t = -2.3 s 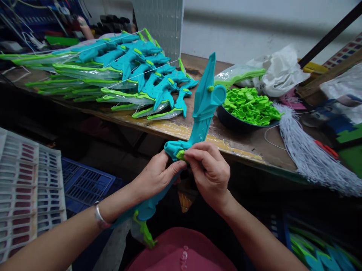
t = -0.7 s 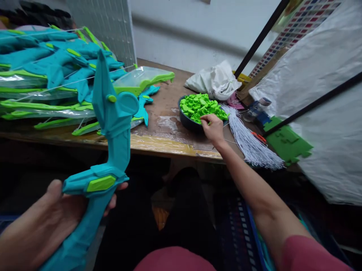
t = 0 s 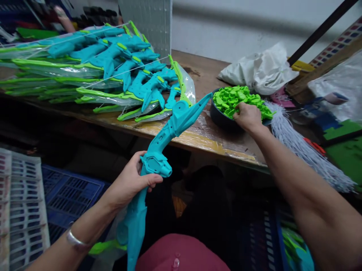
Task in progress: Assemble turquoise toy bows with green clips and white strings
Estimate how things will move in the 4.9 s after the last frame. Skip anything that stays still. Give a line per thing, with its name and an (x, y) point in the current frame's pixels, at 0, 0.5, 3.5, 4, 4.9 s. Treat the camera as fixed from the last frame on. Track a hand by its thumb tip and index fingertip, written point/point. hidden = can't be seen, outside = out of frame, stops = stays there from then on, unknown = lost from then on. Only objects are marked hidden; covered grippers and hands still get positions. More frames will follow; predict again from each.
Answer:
turquoise toy bow with green limbs: (154, 163) (162, 162) (179, 197) (161, 230) (159, 229)
small green plastic clip: (237, 110) (192, 152) (177, 199) (160, 235) (159, 235)
white bow string: hidden hidden (193, 191) (202, 193) (220, 188)
left hand: (165, 176)/(152, 156) (167, 166)/(156, 152) (182, 216)/(181, 207) (159, 250)/(163, 236) (161, 243)/(156, 239)
right hand: (234, 111)/(235, 115) (197, 150)/(199, 143) (188, 191)/(181, 201) (207, 169)/(199, 169) (227, 164)/(223, 168)

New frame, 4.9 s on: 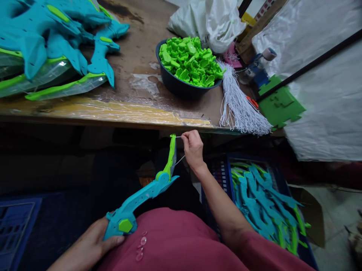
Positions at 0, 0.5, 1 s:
left hand: (126, 233)/(124, 229) (124, 232)/(125, 222) (123, 231)/(124, 224)

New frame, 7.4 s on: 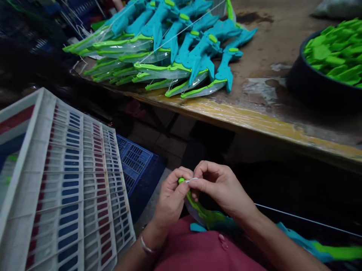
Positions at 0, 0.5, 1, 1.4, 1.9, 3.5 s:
turquoise toy bow with green limbs: (277, 235) (270, 232) (272, 234) (271, 234) (272, 233) (277, 223)
white bow string: (294, 216) (283, 208) (286, 212) (286, 214) (286, 213) outside
left hand: (190, 181)/(193, 184) (186, 172)/(189, 182) (191, 175)/(192, 183) (190, 177)/(193, 184) (190, 175)/(193, 185) (203, 160)/(203, 173)
right hand: (186, 181)/(197, 183) (190, 180)/(191, 187) (196, 178)/(196, 183) (196, 180)/(193, 186) (197, 176)/(196, 187) (211, 180)/(208, 180)

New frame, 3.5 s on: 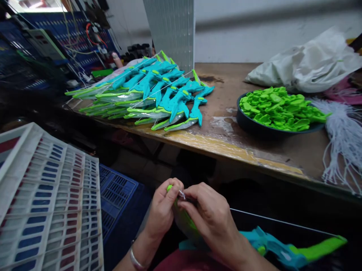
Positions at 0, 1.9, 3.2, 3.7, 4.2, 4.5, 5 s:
turquoise toy bow with green limbs: (257, 243) (179, 103) (188, 102) (197, 99) hidden hidden hidden
turquoise toy bow with green limbs: hidden hidden hidden hidden (166, 100) (195, 137) (188, 166)
small green plastic clip: hidden hidden hidden hidden hidden (284, 109) (215, 167)

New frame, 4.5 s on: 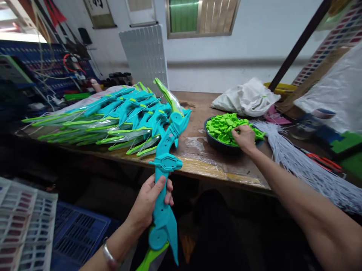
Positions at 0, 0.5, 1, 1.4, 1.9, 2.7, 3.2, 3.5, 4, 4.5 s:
turquoise toy bow with green limbs: (165, 162) (162, 192) (162, 205) (162, 209) (163, 210) (166, 212) (163, 211) (156, 206) (143, 197) (124, 200)
small green plastic clip: (237, 131) (184, 190) (169, 209) (168, 213) (171, 213) (170, 218) (164, 219) (154, 210) (135, 194) (130, 199)
left hand: (169, 175)/(170, 184) (161, 199)/(161, 201) (167, 213)/(166, 215) (168, 216)/(167, 220) (169, 214)/(167, 220) (169, 220)/(166, 224) (162, 220)/(161, 221) unknown
right hand: (235, 130)/(233, 132) (186, 185)/(185, 183) (173, 214)/(169, 209) (174, 217)/(168, 211) (174, 219)/(172, 209) (168, 226)/(175, 207) (175, 214)/(181, 209) (227, 139)/(223, 139) (225, 132)/(230, 136) (150, 194)/(150, 196)

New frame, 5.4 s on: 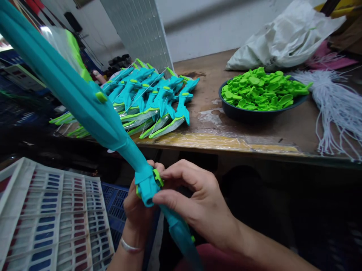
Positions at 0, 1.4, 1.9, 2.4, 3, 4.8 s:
turquoise toy bow with green limbs: (147, 182) hidden (199, 208) (204, 210) (210, 213) (194, 235)
small green plastic clip: (138, 192) hidden (200, 212) (205, 213) (211, 214) (195, 240)
white bow string: hidden (323, 121) (322, 121) (321, 125) (249, 270) (228, 204)
right hand: (150, 201)/(158, 185) (317, 132)/(322, 133) (311, 130)/(326, 126) (301, 129)/(308, 137) (219, 232)/(221, 231) (270, 177)/(265, 178)

